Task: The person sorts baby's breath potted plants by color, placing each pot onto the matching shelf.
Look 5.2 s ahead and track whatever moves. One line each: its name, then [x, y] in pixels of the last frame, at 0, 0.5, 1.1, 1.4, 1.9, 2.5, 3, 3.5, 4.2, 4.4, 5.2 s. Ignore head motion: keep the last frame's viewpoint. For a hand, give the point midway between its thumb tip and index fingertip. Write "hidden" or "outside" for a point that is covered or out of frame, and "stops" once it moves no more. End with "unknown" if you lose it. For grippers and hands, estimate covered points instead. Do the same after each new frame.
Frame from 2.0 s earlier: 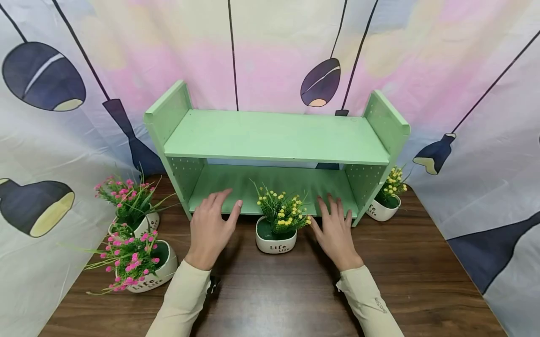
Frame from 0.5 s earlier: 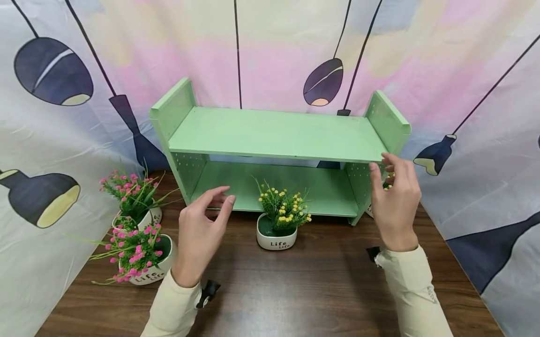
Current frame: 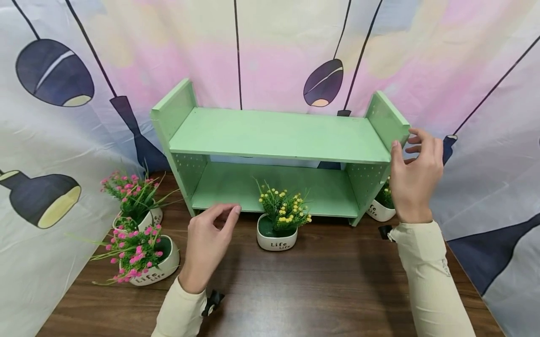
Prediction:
yellow flowers in white pot: [278, 222] [278, 222] [278, 222] [280, 221] [280, 222] [282, 224] [287, 221] [294, 211] [308, 185] [310, 169] [322, 124]
left hand: [233, 209] [241, 221] [259, 236] [262, 240] [262, 241] [263, 244] [266, 243] [271, 236] [280, 209] [280, 195] [297, 147]
right hand: [399, 135] [393, 142] stops

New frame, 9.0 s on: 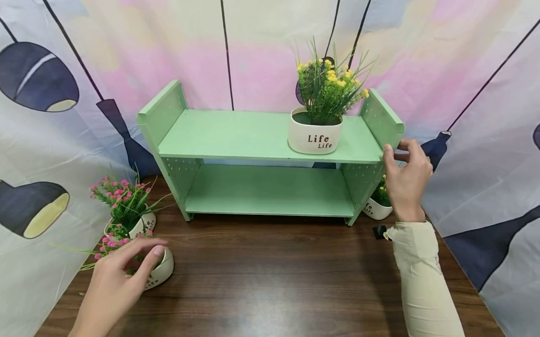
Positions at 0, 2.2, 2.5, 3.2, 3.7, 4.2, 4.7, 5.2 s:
pink flowers in white pot: [138, 259] [138, 259] [147, 256] [158, 251] [182, 238] [206, 227] [225, 216] [253, 210]
left hand: [157, 246] [103, 286] [109, 283] [128, 278] [153, 260] [177, 247] [201, 234] [228, 230]

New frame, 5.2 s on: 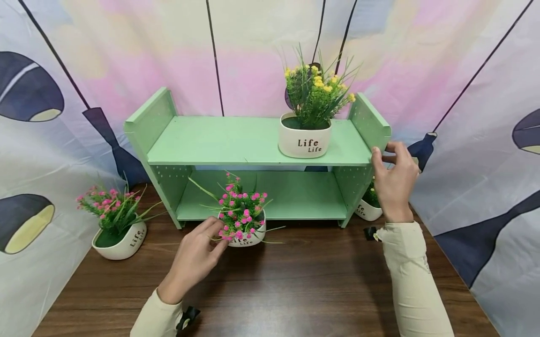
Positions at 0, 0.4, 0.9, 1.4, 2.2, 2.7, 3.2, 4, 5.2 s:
pink flowers in white pot: [242, 216] [259, 215] [279, 206] [296, 201] [303, 194] [305, 192] [303, 191] [301, 190] [299, 191]
left hand: [220, 236] [237, 232] [258, 223] [275, 219] [288, 207] [290, 203] [290, 202] [286, 203] [236, 202]

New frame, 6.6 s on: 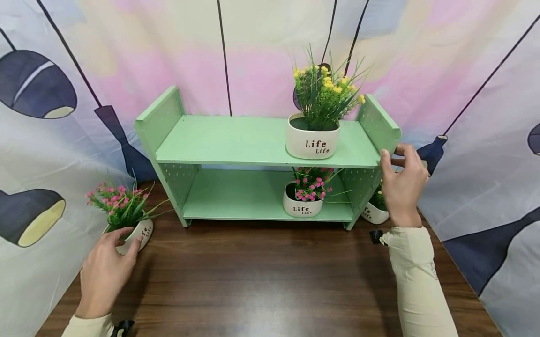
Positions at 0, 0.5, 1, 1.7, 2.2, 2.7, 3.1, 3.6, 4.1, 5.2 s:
pink flowers in white pot: [124, 219] [125, 220] [125, 221] [138, 228] [148, 231] [148, 232] [152, 229] [163, 228] [165, 227] [168, 233]
left hand: [127, 233] [124, 236] [119, 240] [138, 246] [154, 246] [138, 258] [153, 255] [176, 245] [150, 247] [138, 255]

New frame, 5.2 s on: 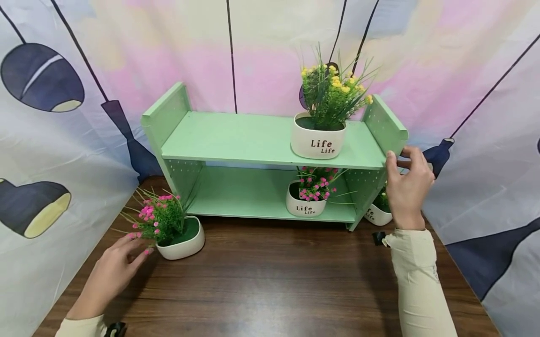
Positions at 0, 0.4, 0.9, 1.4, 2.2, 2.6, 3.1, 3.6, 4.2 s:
pink flowers in white pot: [172, 228] [174, 228] [165, 233] [165, 234] [182, 232] [183, 233] [182, 234] [193, 228] [193, 228]
left hand: [141, 249] [148, 247] [162, 256] [146, 257] [171, 269] [148, 250] [150, 240] [173, 246] [170, 246]

